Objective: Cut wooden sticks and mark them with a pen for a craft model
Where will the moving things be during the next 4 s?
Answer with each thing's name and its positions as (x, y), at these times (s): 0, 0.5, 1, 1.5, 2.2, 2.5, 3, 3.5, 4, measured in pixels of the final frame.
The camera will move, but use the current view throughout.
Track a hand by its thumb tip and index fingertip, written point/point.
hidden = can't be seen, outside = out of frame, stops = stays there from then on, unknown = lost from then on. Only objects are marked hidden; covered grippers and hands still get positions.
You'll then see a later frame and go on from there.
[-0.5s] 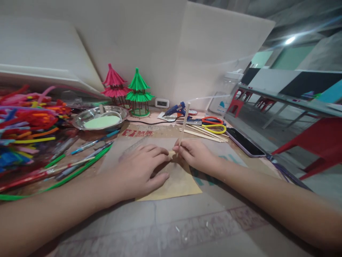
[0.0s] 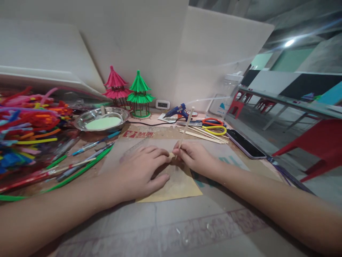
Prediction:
single wooden stick: (183, 135) (182, 133) (181, 135) (183, 136) (191, 131) (187, 140) (182, 145) (196, 136) (172, 144)
left hand: (169, 176)/(171, 166) (169, 176)/(171, 166) (169, 176)/(171, 166) (169, 176)/(172, 165) (169, 175)/(171, 164) (170, 162)/(171, 165) (175, 169)/(176, 170) (166, 156)/(162, 164) (159, 148)/(159, 146)
right hand: (175, 151)/(176, 158) (174, 151)/(175, 159) (174, 151)/(175, 159) (173, 152)/(174, 160) (175, 147)/(176, 154) (182, 139)/(182, 149) (178, 145)/(177, 152) (173, 145)/(173, 159) (182, 148)/(178, 147)

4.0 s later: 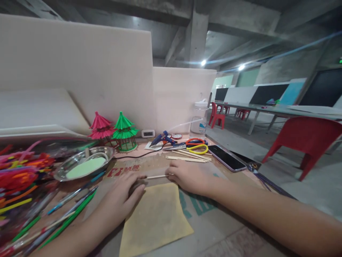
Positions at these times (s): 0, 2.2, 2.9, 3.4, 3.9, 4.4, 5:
single wooden stick: (158, 176) (174, 176) stops
yellow sandpaper sheet: (154, 216) (238, 168) (159, 164) (156, 172) (156, 174) (152, 165) (142, 152)
left hand: (145, 184)/(147, 181) outside (150, 189)/(146, 171) (152, 187)/(151, 174) (141, 180)/(145, 172) (141, 174)/(139, 175) (131, 164)/(135, 167)
right hand: (169, 177)/(167, 177) (251, 159)/(250, 163) (191, 169)/(191, 175) unknown

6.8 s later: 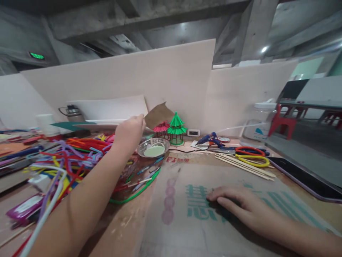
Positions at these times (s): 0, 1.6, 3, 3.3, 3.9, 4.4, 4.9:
yellow sandpaper sheet: (159, 116) hidden hidden (150, 146) stops
bunch of wooden sticks: (246, 166) (246, 166) (246, 166) (246, 166) (246, 166) (255, 160) (250, 158)
yellow-handled scissors: (250, 159) (250, 159) (250, 159) (250, 159) (252, 153) (265, 145) (262, 148)
red-handled scissors: (248, 151) (248, 151) (248, 151) (248, 151) (245, 146) (260, 138) (262, 141)
right hand: (216, 202)/(210, 206) (232, 163)/(232, 166) (230, 161)/(226, 152) (228, 158)/(225, 150) (248, 156)/(243, 148) (261, 147)/(248, 139) (260, 149)/(247, 141)

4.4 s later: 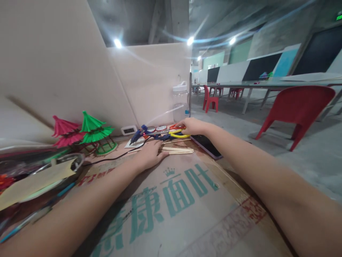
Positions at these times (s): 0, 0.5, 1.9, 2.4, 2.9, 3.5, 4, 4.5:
bunch of wooden sticks: (174, 151) (175, 148) (151, 165) stops
blue hot glue gun: (141, 133) (141, 133) (139, 143) (135, 134) (129, 137) stops
yellow-handled scissors: (178, 134) (178, 137) hidden (164, 147) stops
red-handled scissors: (176, 127) (176, 130) (165, 136) stops
left hand: (168, 152)/(165, 146) (166, 153)/(166, 146) (130, 166)/(135, 169) (131, 166)/(137, 166) stops
right hand: (183, 133)/(175, 128) (184, 135)/(175, 130) (151, 144)/(145, 139) (140, 131)/(140, 127) (139, 131)/(137, 128) (165, 145)/(163, 146) (161, 145)/(162, 145) (163, 147)/(161, 141)

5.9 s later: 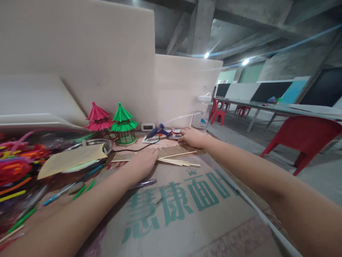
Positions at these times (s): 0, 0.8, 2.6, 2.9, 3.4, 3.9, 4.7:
blue hot glue gun: (158, 131) (158, 131) (158, 131) (158, 131) (159, 142) (162, 131) hidden
left hand: (155, 157)/(157, 159) (155, 158)/(157, 158) (150, 156)/(156, 157) (149, 160)/(156, 161) (144, 152)/(144, 150) (150, 151)/(149, 145) (146, 153)/(146, 147)

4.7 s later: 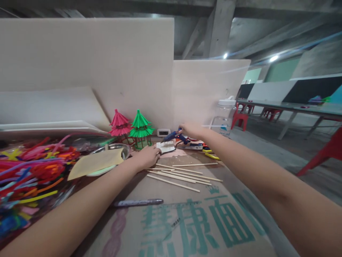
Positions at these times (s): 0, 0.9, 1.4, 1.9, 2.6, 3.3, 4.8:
bunch of wooden sticks: (181, 175) (181, 175) (181, 175) (182, 177) (168, 184) stops
purple pen: (138, 203) (138, 203) (138, 203) (148, 179) (168, 195) (186, 162) (186, 165)
left hand: (161, 159)/(162, 153) (142, 171)/(152, 169) (147, 181)/(150, 176) (143, 181)/(143, 182) unknown

